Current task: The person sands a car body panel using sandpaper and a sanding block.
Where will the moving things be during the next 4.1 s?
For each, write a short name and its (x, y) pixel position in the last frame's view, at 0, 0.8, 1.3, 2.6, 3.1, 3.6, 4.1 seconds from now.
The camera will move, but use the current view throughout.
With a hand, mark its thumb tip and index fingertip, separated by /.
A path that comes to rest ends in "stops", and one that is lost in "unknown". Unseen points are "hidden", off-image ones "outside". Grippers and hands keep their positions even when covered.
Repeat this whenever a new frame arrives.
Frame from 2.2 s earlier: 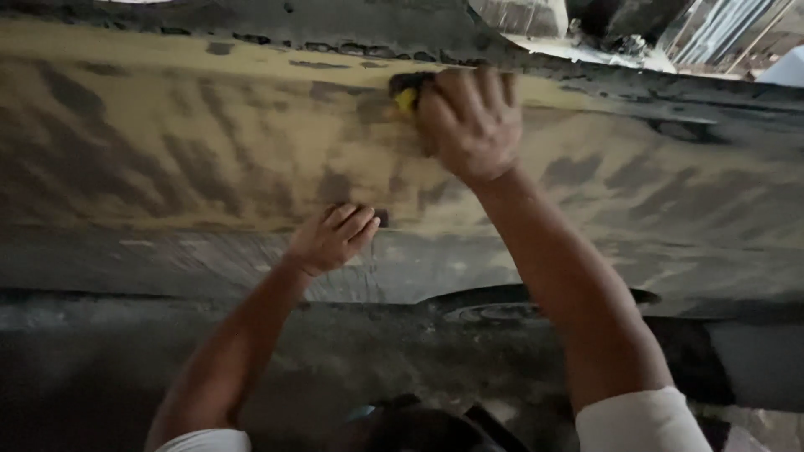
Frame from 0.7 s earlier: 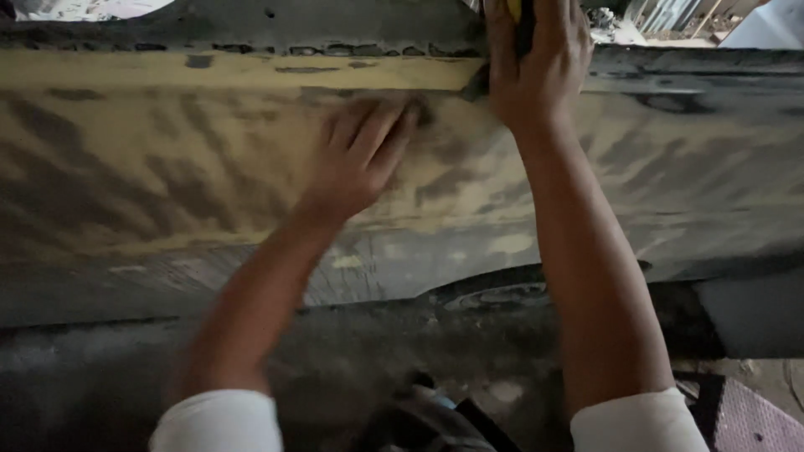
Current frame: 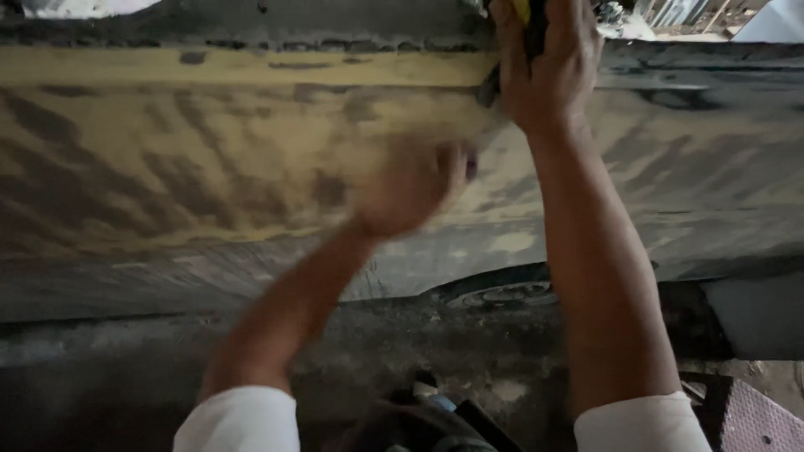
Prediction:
dark sandpaper-wrapped sanding block: (457, 163) (378, 226) (410, 220) (449, 107) (459, 85) (421, 65) (399, 95)
yellow and gray rag: (525, 21) (517, 10) (521, 5) (526, 17) (525, 21) (530, 20) (533, 26)
left hand: (428, 176)/(433, 154) (370, 233)/(380, 207) (411, 235)/(422, 214) (414, 142)/(443, 115) (446, 138)/(447, 93) (423, 167)/(419, 86) (378, 146)/(391, 104)
right hand: (520, 18)/outside (501, 6)/outside outside (510, 17)/outside (502, 11)/outside (507, 4)/outside (510, 12)/outside

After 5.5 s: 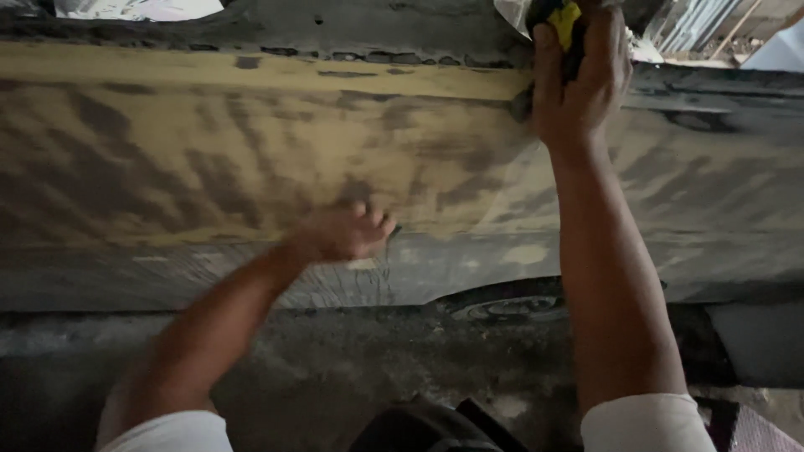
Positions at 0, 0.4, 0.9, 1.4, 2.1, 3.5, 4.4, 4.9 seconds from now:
dark sandpaper-wrapped sanding block: (387, 229) (405, 213) (286, 184) (384, 189) (493, 236) (671, 224) (672, 203) (577, 114)
yellow and gray rag: (559, 33) (571, 51) (405, 226) (443, 211) (505, 253) (598, 138) (500, 210) (555, 43)
left hand: (385, 238)/(387, 218) (396, 231)/(406, 217) (299, 193)/(280, 179) (390, 207)/(384, 192) (489, 252)/(493, 231) (597, 147)/(627, 100) (497, 233)/(528, 211) (529, 64)/(552, 15)
right hand: (546, 26)/outside (556, 39)/(588, 20) (393, 231)/(380, 225) (432, 228)/(428, 217) (489, 247)/(491, 233) (686, 223)/(681, 207) (692, 212)/(688, 191) (571, 135)/(581, 103)

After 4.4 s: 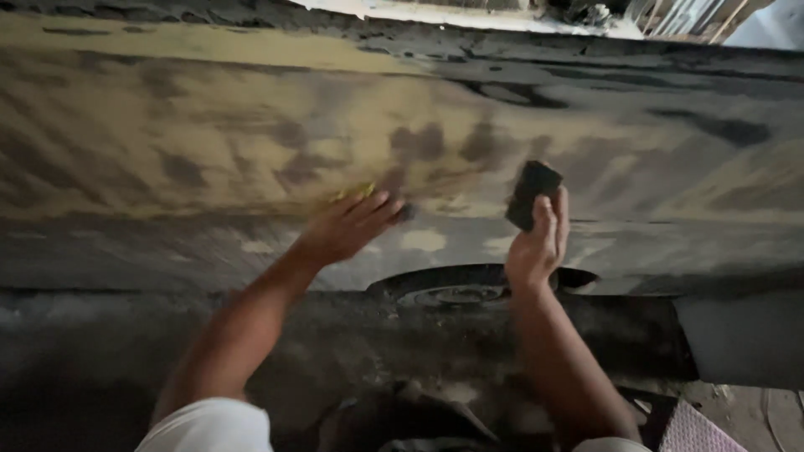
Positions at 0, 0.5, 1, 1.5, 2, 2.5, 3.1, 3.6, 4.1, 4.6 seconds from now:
dark sandpaper-wrapped sanding block: (534, 195) (384, 95) (378, 113) (461, 104) (424, 140) (430, 135) (427, 216) (623, 138) (527, 115) (544, 113)
yellow and gray rag: (372, 198) (335, 13) (329, 17) (333, 24) (390, 17) (427, 43) (497, 78) (490, 51) (483, 24) (485, 36)
left hand: (373, 222)/(399, 200) (315, 37)/outside (335, 21)/outside (336, 31)/outside (411, 10)/outside (424, 47)/(419, 16) (499, 88)/(494, 42) (513, 175)/(564, 142) (490, 53)/(497, 15) (494, 36)/(490, 2)
right hand: (549, 204)/(552, 181) (389, 118)/(378, 81) (383, 125)/(375, 110) (431, 163)/(429, 155) (433, 170)/(433, 150) (444, 145)/(447, 146) (439, 214)/(431, 201) (611, 142)/(635, 125) (522, 129)/(515, 130) (508, 141)/(520, 122)

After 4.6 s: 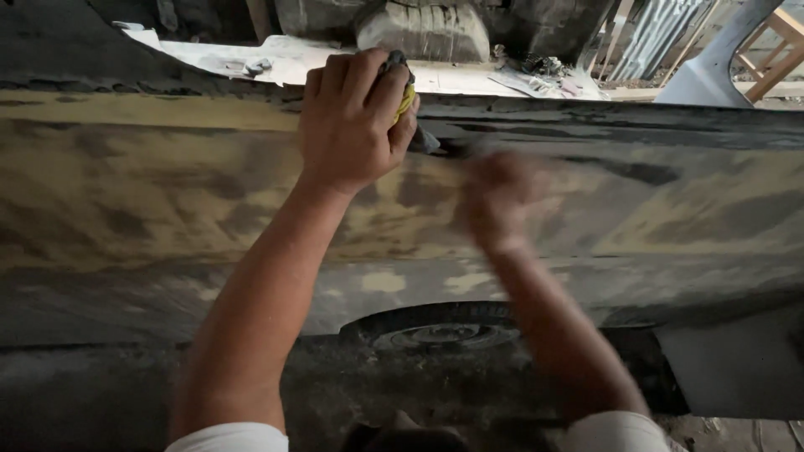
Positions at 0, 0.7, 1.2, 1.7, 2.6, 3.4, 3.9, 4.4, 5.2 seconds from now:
dark sandpaper-wrapped sanding block: (482, 158) (412, 235) (419, 248) (421, 248) (451, 203) (586, 167) (548, 191) (551, 187) (444, 224)
yellow and gray rag: (402, 97) (399, 97) (400, 98) (401, 100) (395, 103) (393, 97) (401, 99) (470, 109) (468, 112)
left hand: (411, 97)/(402, 68) (405, 98)/(401, 69) (402, 103)/(401, 75) (398, 101)/(395, 74) (394, 102)/(395, 59) (393, 94)/(397, 47) (413, 95)/(405, 71) (463, 114)/(470, 79) (464, 109)/(475, 64)
right hand: (452, 185)/(462, 167) (441, 250)/(422, 233) (429, 264)/(418, 252) (438, 262)/(427, 242) (469, 208)/(463, 202) (570, 176)/(571, 160) (552, 202)/(544, 203) (512, 217)/(510, 208) (460, 238)/(458, 221)

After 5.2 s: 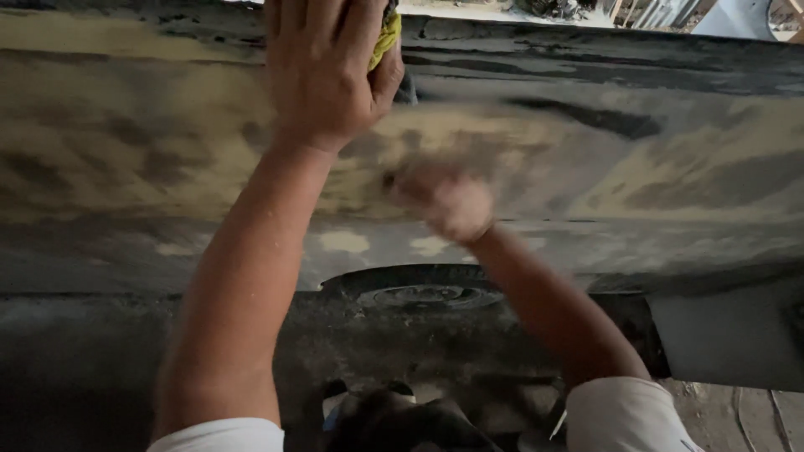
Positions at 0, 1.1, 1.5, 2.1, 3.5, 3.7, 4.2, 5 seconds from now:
dark sandpaper-wrapped sanding block: (401, 181) (394, 174) (537, 102) (481, 124) (570, 115) (419, 141) (482, 103) (463, 209)
right hand: (418, 196)/(416, 177) (418, 189)/(409, 166) (507, 129)/(499, 121) (482, 172)/(487, 169) (524, 151)/(529, 141) (457, 155)/(461, 127) (485, 121)/(498, 135) (464, 215)/(458, 215)

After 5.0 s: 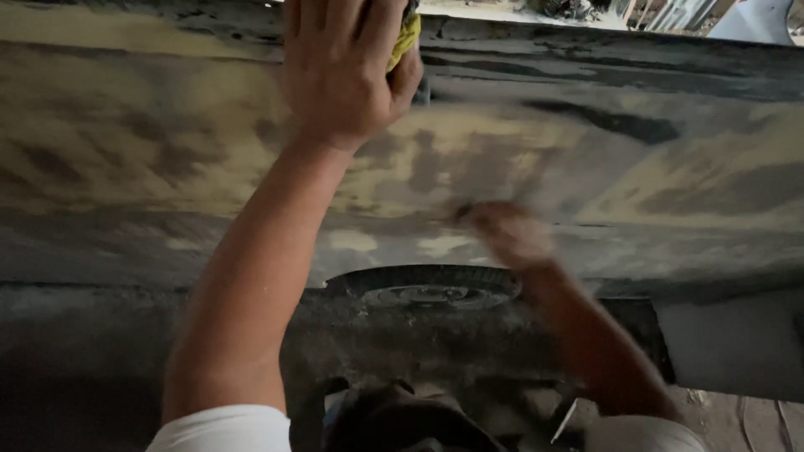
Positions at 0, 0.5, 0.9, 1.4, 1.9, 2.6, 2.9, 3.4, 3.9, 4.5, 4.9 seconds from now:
dark sandpaper-wrapped sanding block: (472, 213) (443, 204) (407, 148) (621, 127) (623, 125) (612, 122) (373, 81) (578, 100) (648, 121) outside outside
yellow and gray rag: (404, 39) (405, 40) (402, 52) (314, 131) (256, 184) (218, 65) (174, 68) (176, 81) (188, 83) (532, 78) (573, 85)
left hand: (403, 39)/outside (403, 39)/outside (397, 57)/(398, 2) (460, 165)/(465, 129) (276, 197)/(240, 171) (235, 88)/(211, 48) (204, 99)/(149, 53) (207, 103)/(166, 60) (227, 111)/(211, 90) (551, 119)/(530, 67) (588, 118)/(569, 76)
right hand: (473, 219)/(468, 219) (453, 221)/(429, 209) (418, 167)/(421, 157) (601, 137)/(622, 120) (600, 141)/(622, 124) (587, 136)/(619, 115) (365, 126)/(368, 103) (557, 102)/(584, 85) (615, 122)/(635, 110) outside outside

